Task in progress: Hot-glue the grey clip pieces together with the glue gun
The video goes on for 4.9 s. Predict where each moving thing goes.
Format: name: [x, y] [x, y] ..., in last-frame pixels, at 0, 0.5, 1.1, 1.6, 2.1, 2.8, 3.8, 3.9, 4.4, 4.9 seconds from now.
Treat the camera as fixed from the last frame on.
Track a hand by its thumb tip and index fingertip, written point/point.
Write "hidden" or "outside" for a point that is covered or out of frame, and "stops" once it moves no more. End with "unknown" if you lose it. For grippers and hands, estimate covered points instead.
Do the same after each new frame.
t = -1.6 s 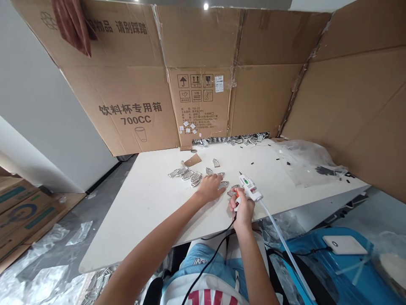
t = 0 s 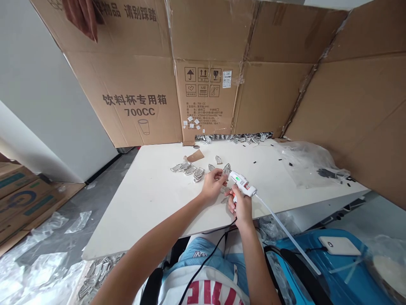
white hot glue gun: [242, 184] [242, 184] [241, 184] [247, 185] [245, 185] [243, 185] [243, 185] [243, 185] [243, 185] [251, 186]
grey clip piece: [226, 170] [227, 170] [223, 167] [219, 170] [224, 170] [225, 170] [225, 170] [225, 170] [223, 170] [202, 155]
left hand: [229, 174]/[227, 176] [229, 174]/[227, 175] [222, 172]/[223, 172] [229, 173]/[224, 169] [227, 171]/[220, 169] [229, 172]/[221, 168] [229, 173]/[220, 168] [229, 172]/[221, 167] [228, 173]/[225, 171] [207, 156]/[200, 153]
right hand: [232, 184]/[232, 193] [232, 184]/[233, 193] [231, 183]/[231, 189] [240, 187]/[234, 190] [235, 185]/[231, 193] [233, 185]/[232, 192] [232, 185]/[233, 195] [233, 185]/[234, 194] [233, 183]/[232, 191] [242, 185]/[238, 188]

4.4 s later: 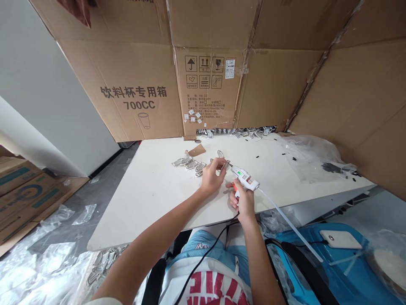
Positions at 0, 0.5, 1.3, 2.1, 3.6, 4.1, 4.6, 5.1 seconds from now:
white hot glue gun: [246, 180] [253, 180] [267, 185] [249, 178] [236, 179] [236, 179] [237, 179] [242, 180]
grey clip piece: [225, 164] [203, 148] [165, 176] stops
grey clip piece: hidden hidden [240, 182] [223, 172] [217, 170] [218, 167] [217, 165] [215, 160]
left hand: [230, 167]/[227, 165] [208, 150]/[201, 146] [197, 169]/[198, 160] [221, 174]/[219, 172] [222, 171]/[218, 170] [222, 171]/[218, 170] [216, 170]/[217, 169] [219, 166]/[216, 170]
right hand: [234, 177]/[233, 185] [244, 179]/[240, 183] [254, 181]/[250, 184] [240, 176]/[237, 181] [226, 181]/[227, 189] [227, 182]/[227, 190] [226, 182]/[228, 188] [234, 183]/[229, 188]

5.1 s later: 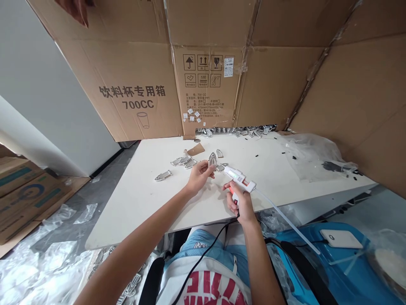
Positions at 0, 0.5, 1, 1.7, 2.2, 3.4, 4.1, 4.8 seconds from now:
white hot glue gun: [239, 179] [241, 179] [234, 179] [234, 179] [234, 179] [245, 179] [251, 179] [252, 179]
grey clip piece: [213, 159] [209, 167] [214, 168] [214, 167] [214, 167] [187, 156] [181, 165] [176, 174]
left hand: [217, 165]/[214, 169] [218, 167]/[210, 165] [217, 168]/[213, 163] [217, 169]/[215, 164] [217, 169]/[214, 164] [186, 162]/[187, 157] [192, 161]/[194, 159] [220, 173]/[222, 168]
right hand: [232, 182]/[227, 187] [231, 182]/[228, 189] [225, 184]/[225, 190] [225, 184]/[227, 192] [224, 185]/[227, 193] [234, 179]/[234, 183] [238, 178]/[238, 184] [239, 178]/[240, 183]

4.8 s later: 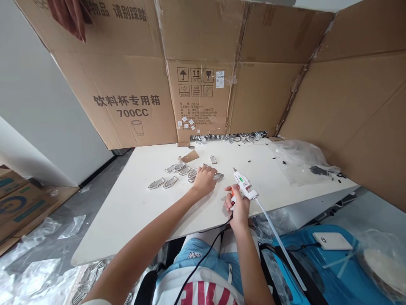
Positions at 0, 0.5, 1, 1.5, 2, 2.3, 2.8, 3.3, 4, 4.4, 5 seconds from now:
white hot glue gun: [245, 186] [237, 185] [233, 184] [233, 184] [242, 185] [246, 185] [244, 185] [234, 185] [233, 184] stops
grey clip piece: [218, 176] [212, 173] [212, 172] [213, 172] [221, 177] [224, 181] [219, 176] [214, 172] stops
left hand: [215, 180]/[217, 174] [219, 177]/[214, 181] [214, 171]/[215, 178] [214, 171]/[212, 181] [222, 179]/[217, 185] [227, 185]/[223, 191] [223, 179]/[220, 187] [219, 174]/[216, 181] [219, 174]/[216, 181] [218, 175]/[216, 181] [214, 176]/[214, 179]
right hand: [232, 185]/[233, 190] [226, 186]/[227, 192] [223, 186]/[225, 192] [223, 186]/[224, 192] [229, 184]/[230, 188] [230, 184]/[232, 188] [231, 185]/[231, 189] [224, 186]/[223, 193] [222, 186]/[224, 195] [223, 187]/[225, 196] [222, 185]/[223, 187]

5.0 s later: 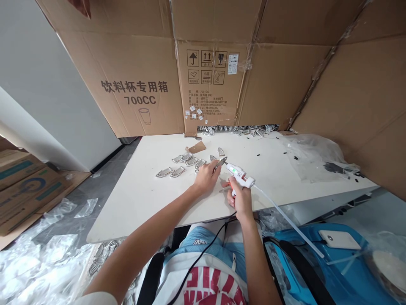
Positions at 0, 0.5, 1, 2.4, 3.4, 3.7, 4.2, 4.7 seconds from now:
grey clip piece: [221, 162] [221, 161] [218, 163] [221, 164] [221, 164] [221, 163] [219, 162] [171, 145]
left hand: [221, 167]/[222, 171] [223, 164]/[221, 171] [225, 165]/[222, 164] [225, 165]/[220, 159] [224, 165]/[220, 160] [224, 164]/[220, 160] [222, 166]/[221, 161] [173, 147]/[171, 142]
right hand: [231, 176]/[230, 179] [233, 177]/[230, 181] [237, 177]/[233, 185] [231, 177]/[230, 185] [228, 180]/[231, 187] [229, 180]/[229, 183] [226, 180]/[228, 183] unknown

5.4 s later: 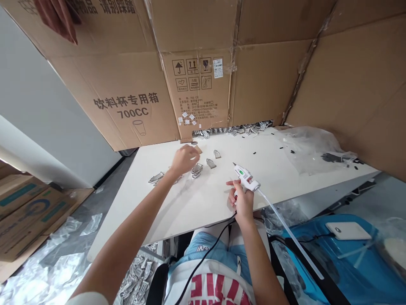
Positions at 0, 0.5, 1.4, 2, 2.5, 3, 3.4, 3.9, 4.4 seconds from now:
white hot glue gun: [246, 179] [246, 178] [252, 182] [254, 182] [251, 181] [254, 181] [261, 184] stops
grey clip piece: [162, 170] [160, 181] stops
grey clip piece: [211, 164] [219, 166] [231, 180] [231, 179] [229, 184] [232, 183] stops
left hand: [197, 158]/[197, 157] [214, 168]/[216, 166] [224, 181]/[224, 182] [226, 183]/[230, 179] [227, 188]/[231, 182] [232, 182]/[231, 181] [233, 191]/[234, 187] [231, 194]/[227, 192] [217, 188]/[222, 189]
right hand: [233, 180]/[232, 186] [233, 180]/[234, 185] [240, 177]/[235, 184] [235, 177]/[239, 184] [232, 178]/[239, 184] [238, 179]/[240, 184] [245, 181]/[245, 184] stops

